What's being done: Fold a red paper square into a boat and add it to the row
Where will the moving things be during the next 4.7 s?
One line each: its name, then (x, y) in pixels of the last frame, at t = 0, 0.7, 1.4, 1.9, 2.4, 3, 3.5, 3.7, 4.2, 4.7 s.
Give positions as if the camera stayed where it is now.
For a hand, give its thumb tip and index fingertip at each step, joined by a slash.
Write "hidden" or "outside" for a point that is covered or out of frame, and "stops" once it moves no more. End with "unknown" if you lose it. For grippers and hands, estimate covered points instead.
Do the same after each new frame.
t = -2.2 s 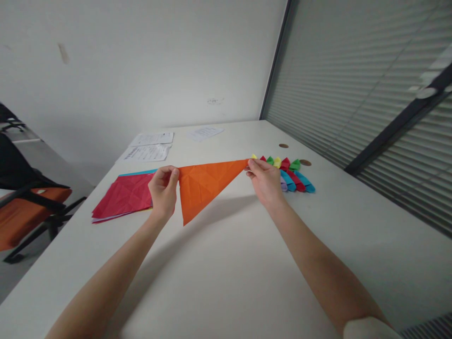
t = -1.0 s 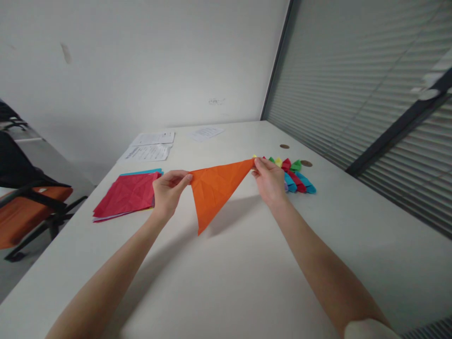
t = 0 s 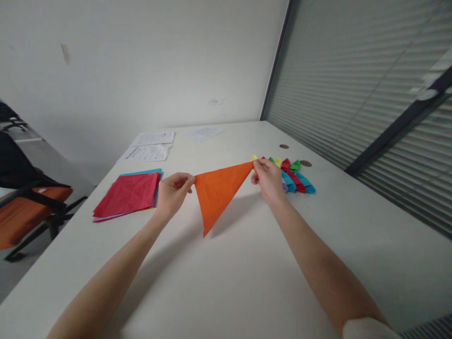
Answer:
orange folded paper triangle: (218, 191) (220, 190) (217, 188) (216, 187) (214, 188) (217, 186) (217, 186) (217, 186) (220, 201) (217, 203)
left hand: (195, 179)/(194, 181) (196, 177)/(195, 179) (194, 174)/(191, 177) (192, 174)/(189, 177) (190, 173)/(187, 175) (195, 175)/(192, 176) (195, 175)/(192, 178) (194, 176)/(192, 179) (204, 195)/(201, 197) (199, 201)/(200, 193)
right hand: (252, 158)/(254, 163) (238, 169)/(237, 172) (229, 177)/(226, 179) (225, 182)/(222, 187) (223, 183)/(224, 190) (225, 182)/(231, 192) (225, 183)/(231, 193) (224, 182)/(230, 192) (227, 196)/(230, 199) (225, 199)/(231, 191)

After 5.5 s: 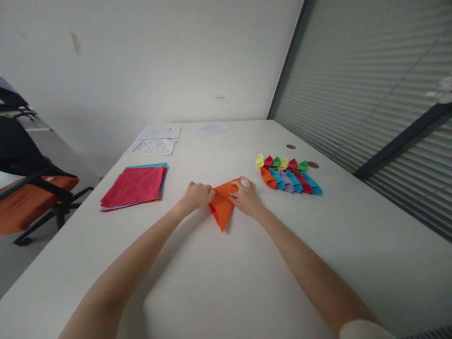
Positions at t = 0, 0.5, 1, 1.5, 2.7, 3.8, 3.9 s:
orange folded paper triangle: (222, 203) (224, 201) (228, 200) (231, 199) (225, 183) stops
left hand: (212, 191)/(210, 196) (219, 205)/(218, 205) (228, 206)/(216, 194) (232, 207)/(218, 193) (222, 200)/(219, 187) (215, 219)/(210, 201) (211, 224)/(204, 204)
right hand: (229, 197)/(228, 196) (225, 210)/(229, 210) (235, 215)/(238, 204) (241, 206)/(238, 196) (215, 194)/(213, 184) (215, 193)/(220, 181) unknown

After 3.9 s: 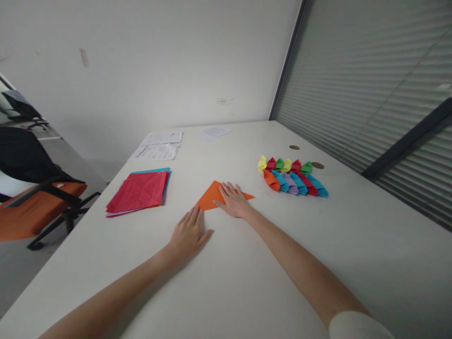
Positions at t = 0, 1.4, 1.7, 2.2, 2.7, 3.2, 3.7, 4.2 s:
orange folded paper triangle: (216, 196) (216, 196) (216, 196) (216, 196) (224, 193) (226, 178) (230, 166) (242, 183)
left hand: (210, 231)/(203, 211) (220, 219)/(215, 201) (219, 218)/(215, 201) (222, 220)/(218, 202) (220, 220)/(218, 204) (204, 186)/(187, 169) (192, 163)/(188, 161) (200, 165)/(200, 169)

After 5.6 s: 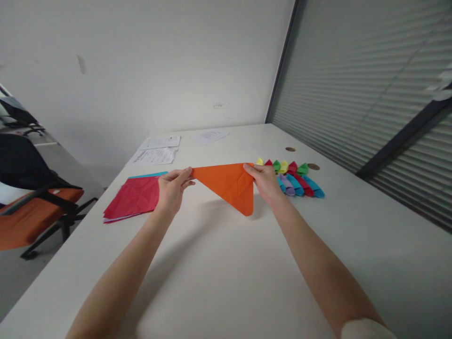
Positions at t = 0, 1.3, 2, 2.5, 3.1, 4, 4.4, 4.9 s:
orange folded paper triangle: (232, 183) (225, 183) (214, 185) (214, 216) (222, 220) (238, 197) (241, 189) (243, 189)
left hand: (193, 169)/(190, 174) (191, 167)/(188, 172) (188, 163)/(189, 175) (216, 182)/(216, 188) (226, 191)/(225, 204) (216, 199)/(211, 214) (213, 195)/(211, 201) (211, 192)/(208, 197)
right hand: (243, 165)/(242, 171) (240, 166)/(238, 173) (233, 171)/(236, 184) (231, 169)/(225, 178) (226, 176)/(228, 179) (254, 159)/(257, 164) (251, 163)/(253, 163) (254, 163)/(256, 165)

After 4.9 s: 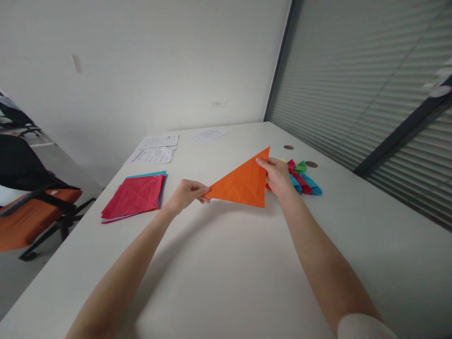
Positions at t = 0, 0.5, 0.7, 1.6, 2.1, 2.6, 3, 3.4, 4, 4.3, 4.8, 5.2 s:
orange folded paper triangle: (246, 185) (247, 183) (246, 183) (245, 183) (246, 182) (246, 182) (240, 186) (229, 191) (226, 195) stops
left hand: (213, 189)/(210, 194) (210, 192)/(210, 192) (208, 189)/(208, 191) (207, 188)/(211, 188) (199, 181)/(208, 188) (207, 188)/(206, 189) (206, 193)/(202, 194) (217, 196)/(220, 193) (229, 210)/(229, 202) (230, 210)/(228, 200) (227, 201)/(228, 200) (226, 205)/(224, 196)

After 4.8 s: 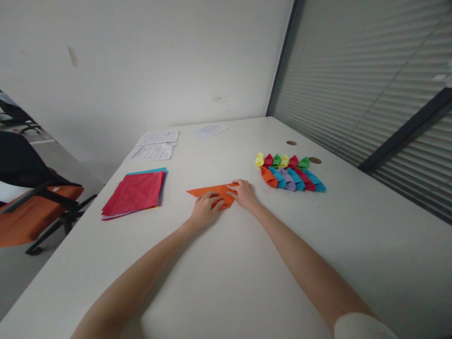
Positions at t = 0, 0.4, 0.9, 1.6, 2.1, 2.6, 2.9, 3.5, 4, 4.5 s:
orange folded paper triangle: (222, 194) (222, 196) (219, 198) (221, 197) (218, 167) (218, 185) (217, 188) (219, 192) (218, 194) (216, 190)
left hand: (222, 201)/(224, 200) (221, 205)/(220, 196) (222, 210)/(218, 195) (220, 212)/(216, 194) (207, 196)/(206, 182) (218, 206)/(218, 196) (216, 203)/(215, 195) (207, 196)/(210, 187) (214, 209)/(218, 200) (215, 204)/(218, 197)
right hand: (227, 192)/(226, 187) (228, 192)/(227, 187) (221, 198)/(219, 189) (236, 189)/(233, 180) (242, 168)/(237, 162) (221, 194)/(217, 189) (222, 201)/(218, 198) (223, 202)/(219, 200) (225, 201)/(217, 198) (226, 210)/(215, 200)

